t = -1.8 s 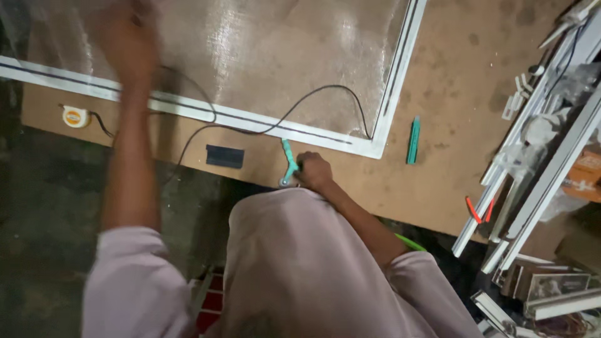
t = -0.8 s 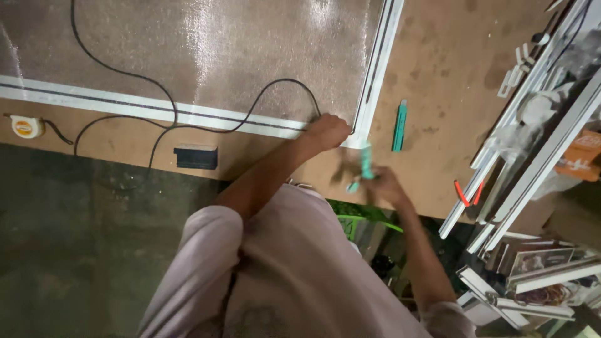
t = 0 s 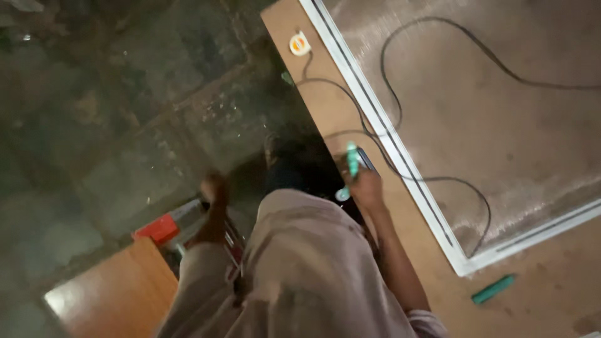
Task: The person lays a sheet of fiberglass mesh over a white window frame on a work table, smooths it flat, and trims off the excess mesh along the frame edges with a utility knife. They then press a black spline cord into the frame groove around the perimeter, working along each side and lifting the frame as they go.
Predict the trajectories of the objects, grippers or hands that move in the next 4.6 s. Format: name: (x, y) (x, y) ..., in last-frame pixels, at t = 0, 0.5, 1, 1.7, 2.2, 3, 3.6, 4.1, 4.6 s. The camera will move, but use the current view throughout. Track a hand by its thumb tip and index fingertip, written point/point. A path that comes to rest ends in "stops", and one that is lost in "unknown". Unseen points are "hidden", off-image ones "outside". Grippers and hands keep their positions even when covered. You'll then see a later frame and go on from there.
white window frame with mesh: (479, 113) (479, 113) outside outside outside outside outside outside outside
mint green spline roller: (351, 169) (291, 100) (299, 7) outside outside outside outside outside outside
black spline cord: (396, 108) (396, 108) (396, 108) (396, 108) (396, 108) (396, 108) (396, 108) (584, 51) (581, 65)
left hand: (215, 163)/(219, 171) (176, 93)/(180, 101) outside outside outside outside outside outside outside
right hand: (346, 173)/(352, 167) (280, 94)/(288, 96) outside outside outside outside outside outside outside

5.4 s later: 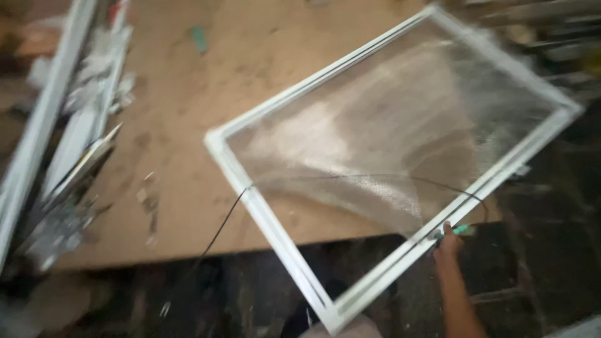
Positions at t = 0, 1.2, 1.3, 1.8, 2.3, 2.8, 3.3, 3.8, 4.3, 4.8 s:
white window frame with mesh: (390, 155) (317, 165) (326, 161) (338, 170) (421, 154) stops
mint green spline roller: (451, 234) (475, 244) (483, 235) (500, 234) (453, 276) (516, 268) (508, 193) (452, 181) (456, 177) (451, 174)
black spline cord: (338, 177) (338, 177) (338, 177) (338, 177) (338, 177) (455, 210) (441, 207) (441, 200) stops
right hand: (447, 218)/(444, 219) (465, 234)/(465, 237) (473, 227)/(479, 224) (490, 239)/(494, 234) (451, 282)/(447, 263) (515, 286)/(511, 280) (514, 207)/(503, 206) (451, 182)/(446, 184) (450, 178)/(445, 179) (447, 180)/(441, 178)

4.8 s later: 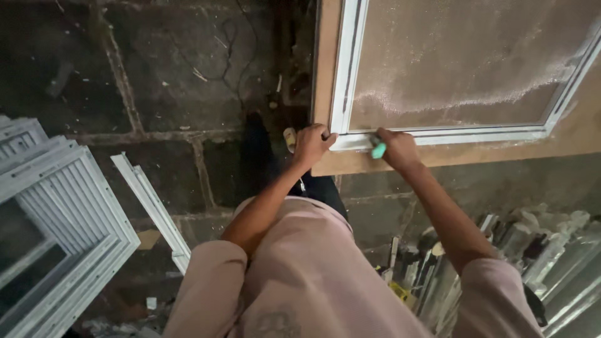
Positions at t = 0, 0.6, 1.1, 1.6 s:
mint green spline roller: (377, 147) (349, 141) (367, 176) (369, 143)
black spline cord: (347, 133) (349, 139) (361, 142) (353, 141)
left hand: (337, 136)/(325, 139) (335, 120)/(316, 117) (333, 119)/(319, 120) (335, 124)/(321, 126)
right hand: (369, 142)/(374, 136) (351, 142)/(353, 134) (347, 168)/(350, 167) (349, 139)/(350, 147)

